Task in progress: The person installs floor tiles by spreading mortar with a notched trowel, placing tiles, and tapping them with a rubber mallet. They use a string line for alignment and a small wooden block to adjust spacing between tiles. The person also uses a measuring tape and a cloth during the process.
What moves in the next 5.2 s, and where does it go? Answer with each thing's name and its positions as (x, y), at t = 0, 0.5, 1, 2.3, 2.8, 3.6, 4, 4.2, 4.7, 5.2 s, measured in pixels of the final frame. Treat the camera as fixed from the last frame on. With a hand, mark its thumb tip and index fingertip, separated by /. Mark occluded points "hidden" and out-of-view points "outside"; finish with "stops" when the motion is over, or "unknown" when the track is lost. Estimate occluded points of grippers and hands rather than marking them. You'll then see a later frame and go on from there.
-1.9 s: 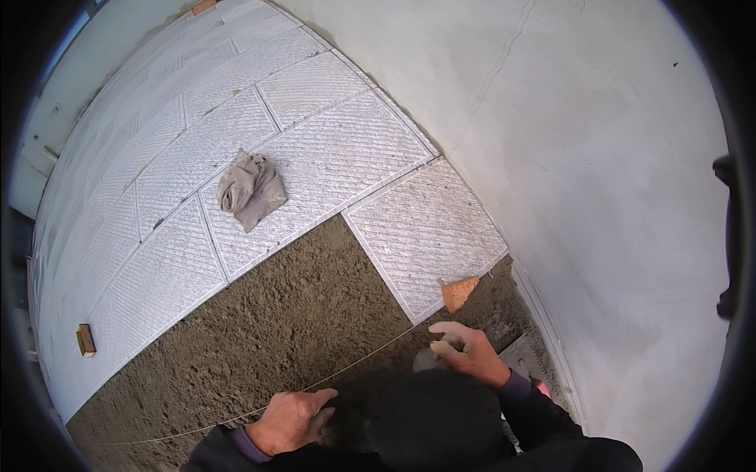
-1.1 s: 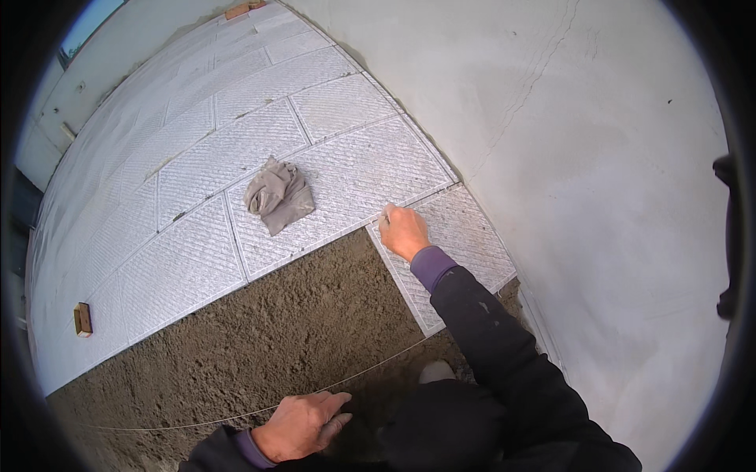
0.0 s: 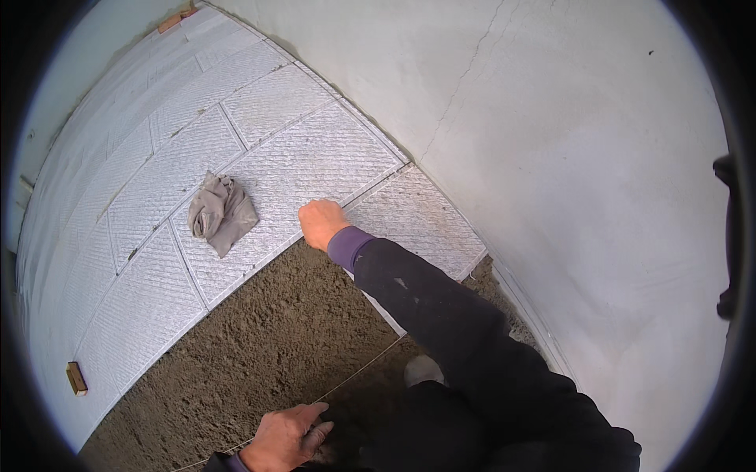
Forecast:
left hand: (328, 427)/(326, 408) (327, 412)/(321, 391) (352, 345)/(343, 311) outside outside unknown
right hand: (308, 224)/(307, 224) (382, 365)/(395, 365) (431, 356)/(432, 359) (329, 266)/(325, 256) (416, 446)/(416, 435) outside unknown

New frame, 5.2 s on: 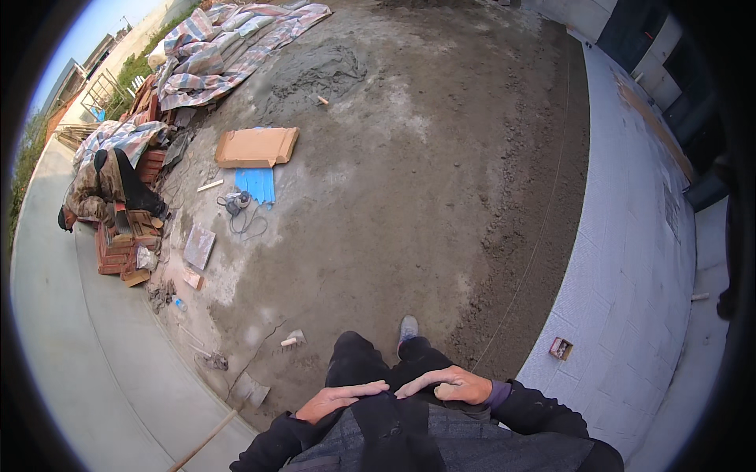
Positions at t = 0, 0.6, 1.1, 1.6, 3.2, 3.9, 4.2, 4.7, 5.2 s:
left hand: (355, 403)/(377, 394) (380, 207)/(406, 215) (381, 94)/(397, 103) (374, 15)/(387, 23) outside outside outside outside outside
right hand: (431, 395)/(405, 393) (471, 188)/(448, 209) (416, 104)/(408, 99) (395, 19)/(393, 20) outside outside outside outside outside

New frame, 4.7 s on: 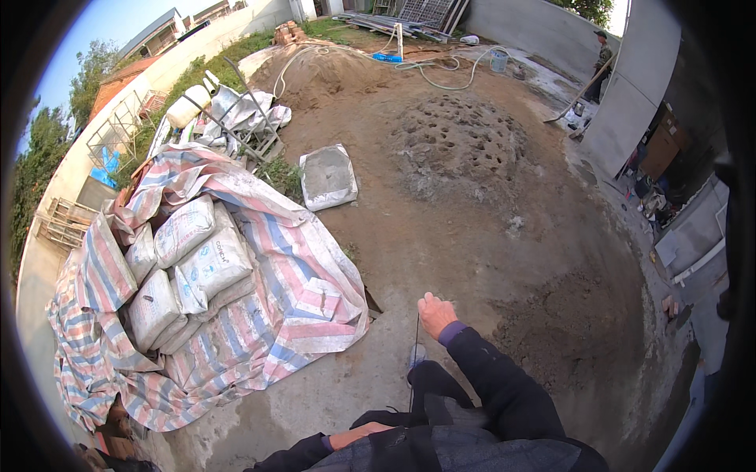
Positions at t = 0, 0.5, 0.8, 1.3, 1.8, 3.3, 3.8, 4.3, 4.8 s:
left hand: (387, 440)/(405, 431) (406, 247)/(421, 254) (404, 167)/(413, 170) (375, 125)/(380, 130) (353, 91)/(358, 95) (398, 36)/(400, 39) (442, 30)/(444, 36) (486, 39)/(487, 42) (519, 52)/(521, 53)
right hand: (426, 309)/(427, 307) (423, 240)/(419, 234) (423, 191)/(420, 190) (370, 102)/(369, 106) (359, 94)/(361, 97) (402, 41)/(401, 43) (447, 33)/(447, 35) (489, 37)/(489, 39) (520, 49)/(522, 52)

